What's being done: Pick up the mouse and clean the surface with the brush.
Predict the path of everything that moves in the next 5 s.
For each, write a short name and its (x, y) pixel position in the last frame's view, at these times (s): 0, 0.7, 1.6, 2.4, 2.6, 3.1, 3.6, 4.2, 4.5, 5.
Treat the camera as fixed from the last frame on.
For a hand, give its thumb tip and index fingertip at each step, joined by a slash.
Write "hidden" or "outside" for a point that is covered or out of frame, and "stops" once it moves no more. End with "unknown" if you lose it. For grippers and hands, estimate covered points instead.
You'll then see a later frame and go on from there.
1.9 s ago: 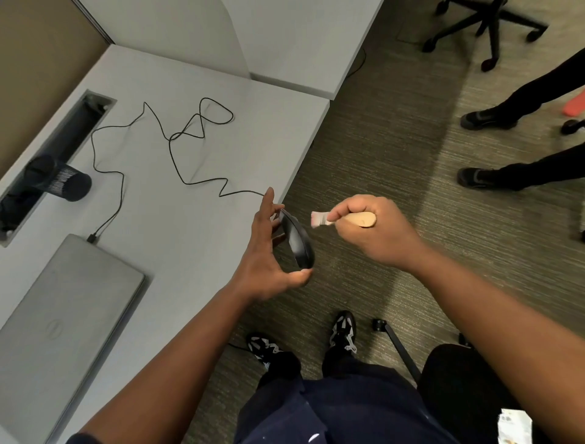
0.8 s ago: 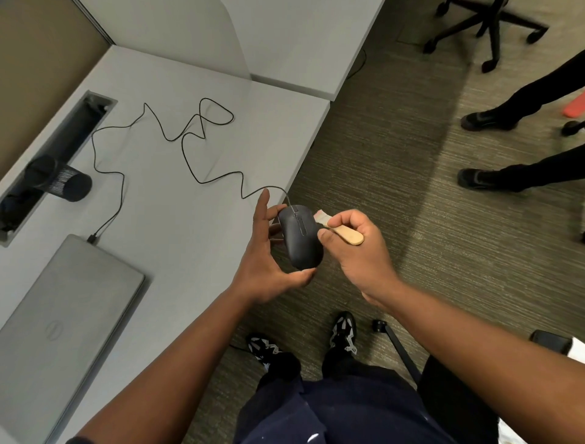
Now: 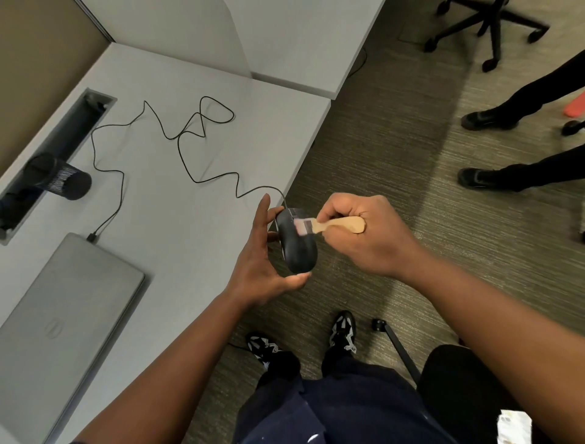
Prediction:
small wooden-handled brush: (330, 225) (335, 238) (335, 241) (329, 230) (335, 220) (332, 227) (329, 232) stops
right hand: (325, 230)/(321, 233) (331, 242)/(327, 245) (329, 236)/(324, 238) (326, 235)/(323, 236) (327, 223)/(324, 225) (328, 231)/(327, 228) (332, 242)/(328, 242) (328, 236)/(322, 239) stops

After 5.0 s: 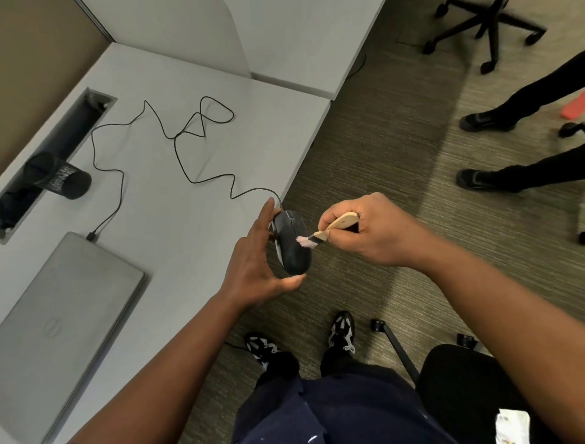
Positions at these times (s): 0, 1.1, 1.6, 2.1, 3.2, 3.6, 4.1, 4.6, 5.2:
black wired computer mouse: (292, 242) (290, 239) (290, 240) (290, 238) (294, 241) (300, 245) (304, 250) (307, 253) (308, 256)
small wooden-handled brush: (328, 231) (328, 248) (323, 243) (309, 259) (339, 218) (331, 208) (321, 202) (320, 198) (323, 205)
left hand: (304, 281)/(274, 200) (303, 277)/(267, 195) (303, 279)/(266, 196) (304, 277)/(266, 194) (307, 282)/(276, 198) (308, 286)/(286, 202) (311, 289)/(286, 203) (313, 291)/(286, 204) (313, 294)/(288, 206)
right hand: (326, 233)/(321, 238) (331, 248)/(327, 254) (325, 243)/(322, 250) (306, 260)/(301, 265) (330, 224)/(331, 220) (328, 206)/(327, 207) (314, 197)/(316, 200) (315, 198)/(314, 196) (315, 202)/(318, 206)

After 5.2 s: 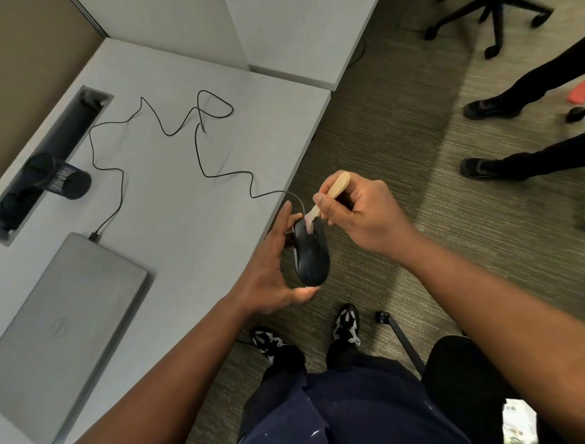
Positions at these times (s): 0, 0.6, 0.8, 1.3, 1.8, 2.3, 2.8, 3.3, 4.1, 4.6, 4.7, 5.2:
small wooden-handled brush: (326, 200) (324, 210) (324, 218) (334, 210) (345, 199) (329, 210) (343, 205) (340, 209) (340, 207) (353, 200) (351, 204) (342, 209)
right hand: (318, 197)/(321, 201) (317, 209)/(320, 209) (317, 217)/(318, 213) (326, 215)/(330, 205) (343, 185)/(340, 194) (324, 212)/(326, 207) (337, 205)/(337, 200) (337, 202)/(333, 208) (337, 197)/(333, 205) (348, 194)/(344, 200) (347, 196)/(342, 200) (340, 204)/(334, 204)

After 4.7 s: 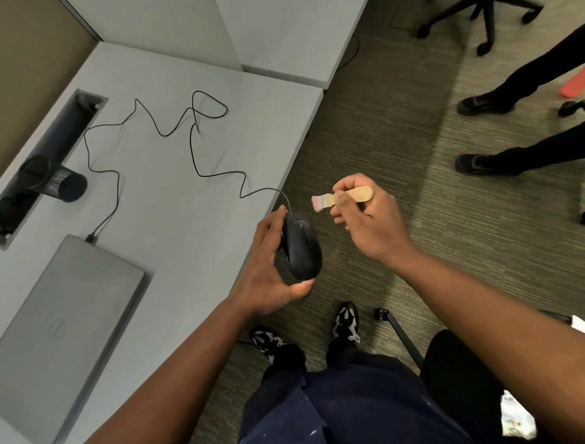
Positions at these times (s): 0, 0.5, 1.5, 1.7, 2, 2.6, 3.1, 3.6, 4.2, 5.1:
black wired computer mouse: (302, 246) (303, 243) (298, 246) (299, 248) (299, 242) (299, 240) (303, 244) (303, 239) (303, 239) (298, 235)
small wooden-handled brush: (343, 198) (334, 204) (324, 217) (324, 212) (340, 206) (342, 190) (341, 192) (346, 194) (343, 183) (343, 196)
left hand: (314, 284)/(284, 208) (315, 282)/(285, 207) (312, 287)/(280, 202) (314, 287)/(282, 200) (314, 284)/(277, 202) (312, 282)/(277, 204) (315, 286)/(282, 206) (314, 283)/(284, 200) (313, 282)/(285, 201) (309, 275)/(276, 197)
right hand: (338, 190)/(334, 194) (332, 198)/(326, 198) (324, 211)/(320, 221) (323, 213)/(318, 220) (335, 203)/(331, 209) (346, 179)/(335, 188) (349, 181)/(337, 190) (351, 184)/(340, 194) (349, 174)/(338, 181) (351, 185)/(341, 193)

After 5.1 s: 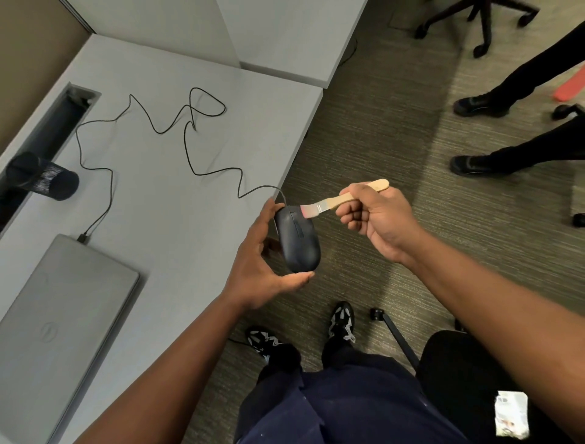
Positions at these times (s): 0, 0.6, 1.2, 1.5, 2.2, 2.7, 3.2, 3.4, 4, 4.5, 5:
small wooden-handled brush: (345, 199) (353, 199) (341, 207) (351, 201) (332, 213) (342, 212) (344, 211) (314, 234) (330, 241) (355, 223) (333, 250)
right hand: (352, 188)/(342, 195) (358, 187)/(346, 195) (352, 195)/(339, 203) (359, 189)/(347, 198) (339, 202)/(326, 213) (345, 198)/(333, 208) (345, 202)/(333, 210) (319, 226)/(310, 231) (331, 237)/(323, 242) (348, 212)/(347, 225) (326, 239)/(331, 252)

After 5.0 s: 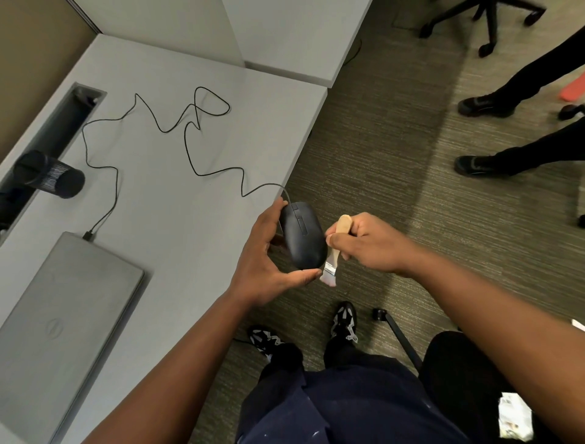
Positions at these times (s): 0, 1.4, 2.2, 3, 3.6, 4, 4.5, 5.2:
black wired computer mouse: (303, 235) (298, 229) (289, 219) (291, 222) (292, 226) (289, 230) (287, 225) (280, 220)
small wooden-handled brush: (336, 249) (339, 194) (350, 185) (332, 191) (334, 188) (335, 182) (337, 203) (338, 215)
left hand: (316, 274)/(282, 200) (316, 268)/(285, 197) (309, 258)/(273, 192) (310, 263)/(275, 194) (309, 266)/(278, 197) (307, 270)/(276, 201) (304, 262)/(271, 200) (300, 254)/(269, 206)
right hand: (330, 237)/(335, 251) (344, 201)/(331, 191) (353, 187)/(341, 184) (335, 195)/(324, 193) (338, 199)/(326, 187) (337, 194)/(324, 182) (343, 208)/(330, 203) (348, 227)/(330, 214)

